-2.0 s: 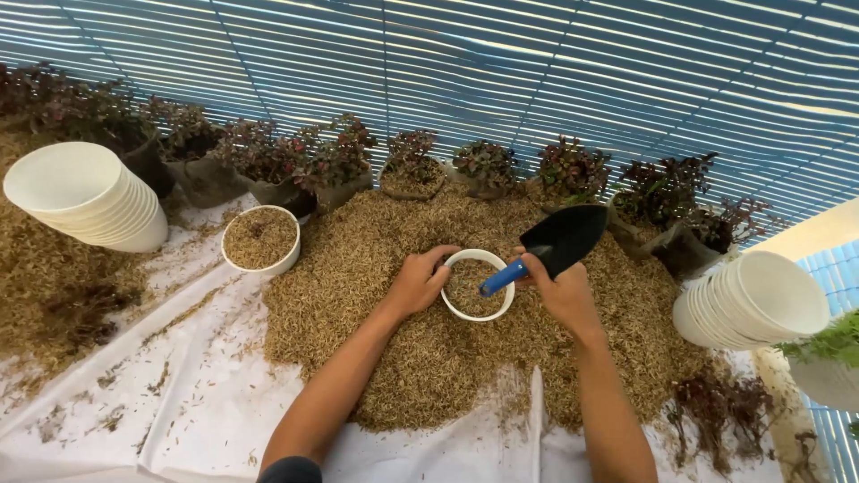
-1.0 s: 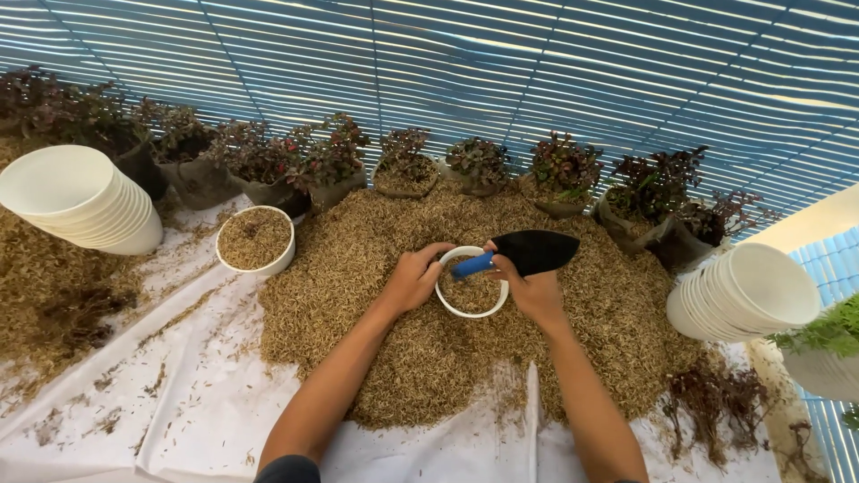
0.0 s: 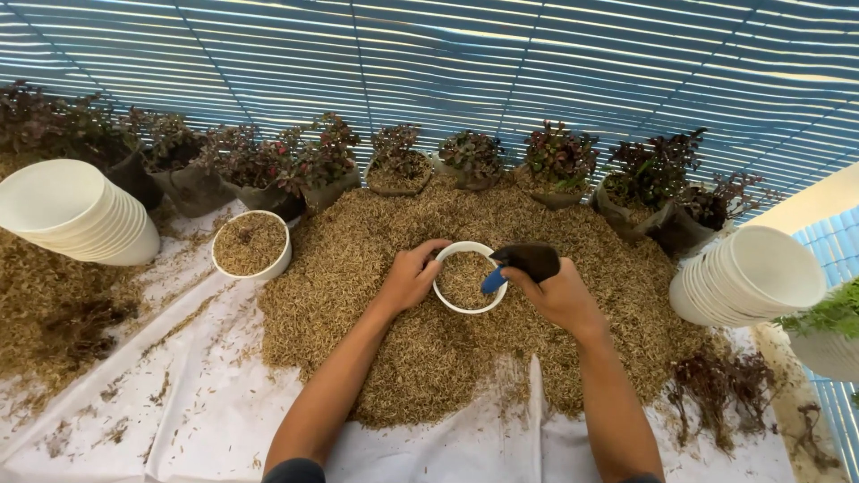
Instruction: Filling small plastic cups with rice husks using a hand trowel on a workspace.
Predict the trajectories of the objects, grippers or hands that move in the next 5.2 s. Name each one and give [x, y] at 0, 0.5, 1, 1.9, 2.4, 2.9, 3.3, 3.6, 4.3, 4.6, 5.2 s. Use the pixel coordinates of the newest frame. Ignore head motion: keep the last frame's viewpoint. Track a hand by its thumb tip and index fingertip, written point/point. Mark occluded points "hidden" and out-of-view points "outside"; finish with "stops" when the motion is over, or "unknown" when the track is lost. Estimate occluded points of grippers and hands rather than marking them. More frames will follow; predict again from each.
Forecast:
black hand trowel with blue handle: [517, 266] [508, 258] [500, 257] [518, 257] [516, 264] [506, 271] [504, 268] [512, 260] [497, 266] [501, 264] [504, 260]
right hand: [507, 273]/[504, 272] [483, 260]/[477, 266] [478, 252]/[475, 251] [498, 251]/[490, 245] [497, 269]/[499, 272] [485, 267]/[491, 277] [492, 273]/[506, 284] [502, 260]/[501, 264] [484, 269]/[483, 281] [488, 262]/[480, 247] [488, 269]/[487, 266]

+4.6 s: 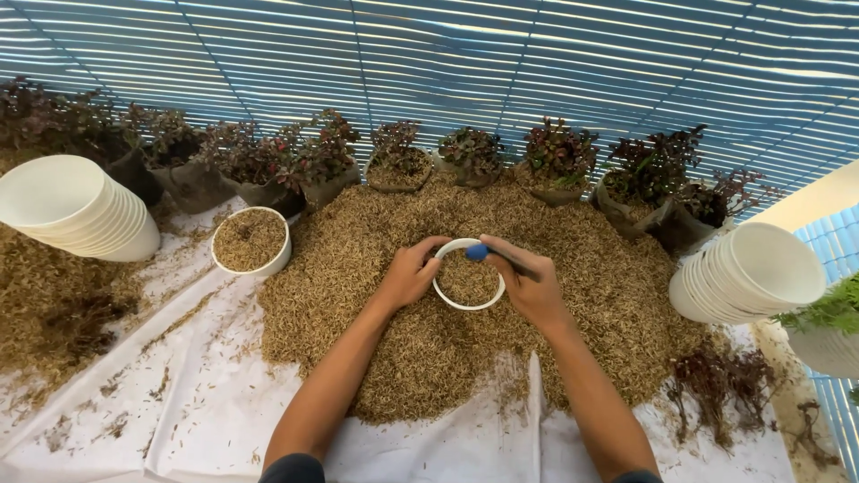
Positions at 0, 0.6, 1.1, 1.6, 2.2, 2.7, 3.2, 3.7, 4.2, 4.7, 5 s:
black hand trowel with blue handle: [501, 259] [504, 255] [507, 249] [508, 255] [500, 281] [495, 275] [513, 235] [575, 306] [602, 231] [585, 228] [574, 230]
right hand: [487, 257]/[479, 242] [487, 264]/[487, 262] [494, 242]/[486, 233] [483, 255]/[478, 261] [490, 287]/[483, 280] [483, 278]/[478, 264] [499, 236]/[506, 269] [571, 308]/[593, 313] [600, 237]/[622, 243] [570, 221]/[608, 237] [552, 228]/[597, 243]

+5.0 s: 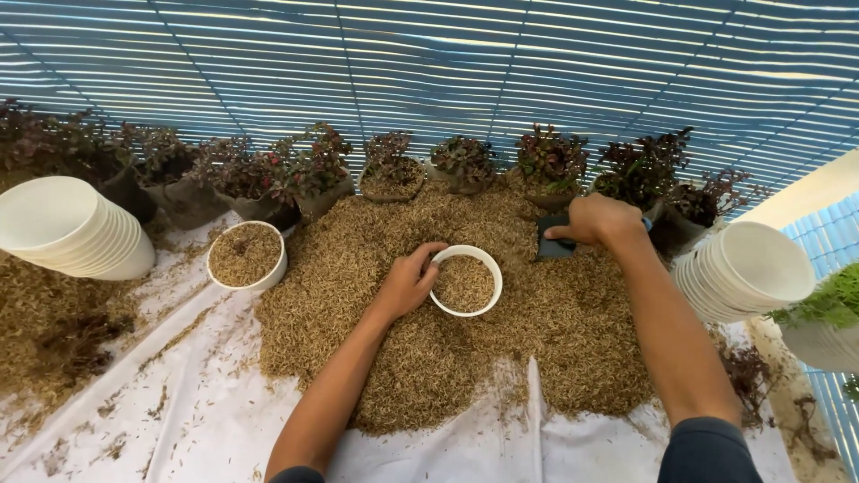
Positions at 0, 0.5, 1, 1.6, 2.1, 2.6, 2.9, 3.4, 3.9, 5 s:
black hand trowel with blue handle: [566, 235] [550, 238] [556, 246] [524, 235] [494, 252] [522, 236] [516, 240] [486, 274] [502, 271] [486, 263]
right hand: [545, 234]/[590, 247] [526, 238]/[567, 249] [542, 247]/[575, 260] [522, 238]/[537, 228] [462, 247]/[471, 265] [504, 235]/[529, 273] [493, 235]/[522, 274] [473, 266]/[466, 257] [490, 273]/[492, 269] [478, 261]/[467, 251]

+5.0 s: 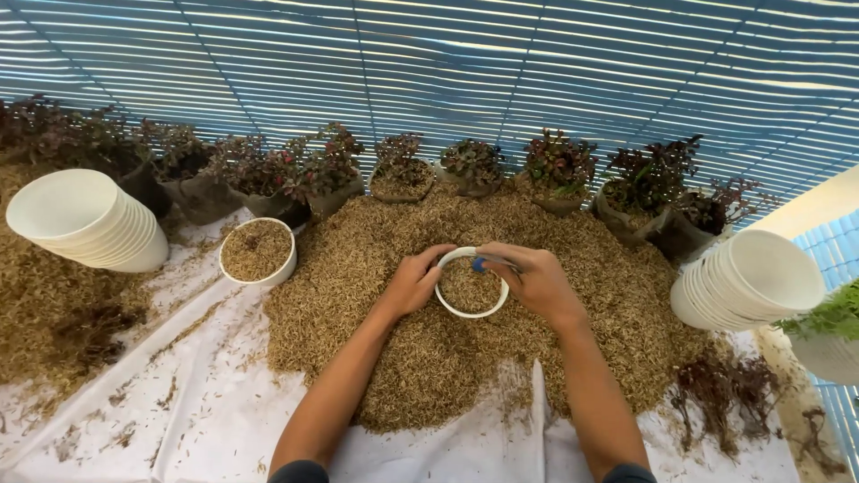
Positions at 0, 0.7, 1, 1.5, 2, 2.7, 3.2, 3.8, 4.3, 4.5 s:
black hand trowel with blue handle: [495, 263] [503, 257] [503, 253] [511, 252] [518, 265] [519, 261] [506, 257] [594, 235] [572, 251] [616, 248]
right hand: [487, 261]/[477, 251] [491, 258]/[517, 288] [487, 261]/[500, 292] [491, 250]/[492, 271] [500, 265]/[517, 284] [502, 260]/[514, 276] [496, 261]/[506, 277] [584, 254]/[594, 256] [572, 261]/[586, 262] [612, 252]/[634, 254]

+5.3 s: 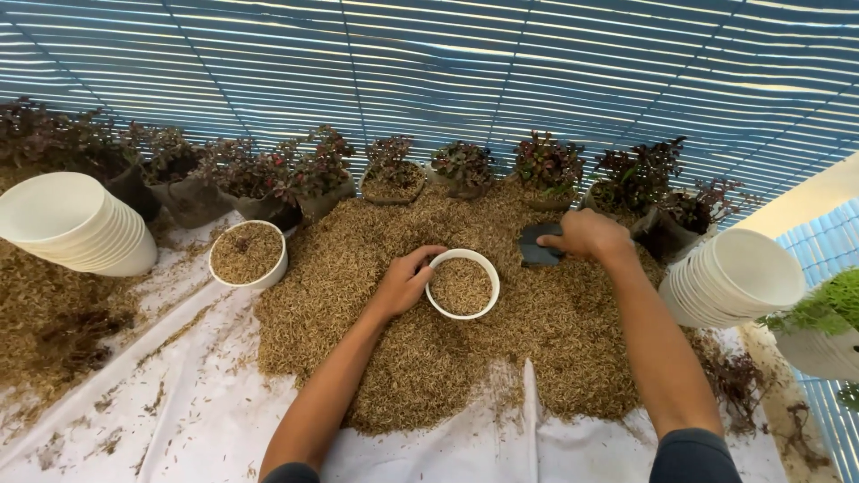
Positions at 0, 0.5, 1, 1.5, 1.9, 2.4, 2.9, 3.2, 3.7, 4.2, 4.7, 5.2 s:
black hand trowel with blue handle: [552, 243] [547, 253] [528, 241] [511, 239] [506, 246] [512, 243] [508, 238] [502, 250] [503, 254] [493, 259] [496, 262] [487, 258]
right hand: [541, 242]/[576, 255] [539, 251]/[570, 268] [524, 244]/[528, 240] [496, 243]/[505, 275] [489, 240]/[509, 275] [500, 244]/[521, 281] [482, 234]/[482, 260] [485, 250]/[493, 274] [494, 254]/[508, 271] [477, 261]/[491, 278] [494, 264]/[493, 266] [481, 260]/[477, 265]

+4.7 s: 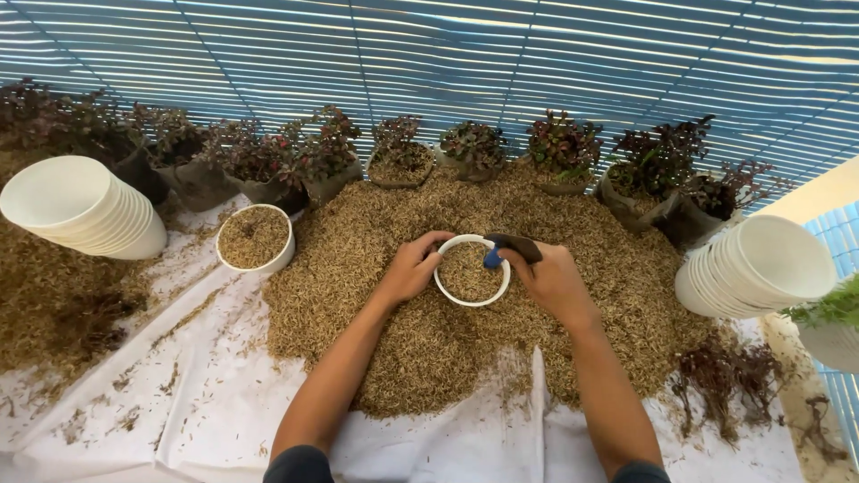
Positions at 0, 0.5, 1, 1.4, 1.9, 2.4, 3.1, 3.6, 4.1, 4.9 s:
black hand trowel with blue handle: [507, 250] [497, 245] [498, 255] [509, 260] [516, 247] [510, 248] [519, 242] [513, 250] [497, 257] [548, 237]
right hand: [504, 252]/[503, 253] [492, 247]/[487, 252] [485, 261]/[507, 284] [493, 265]/[498, 274] [496, 248]/[517, 281] [503, 253]/[520, 282] [506, 242]/[504, 260] [508, 262]/[509, 273] [489, 263]/[487, 277] [536, 236]/[519, 236]

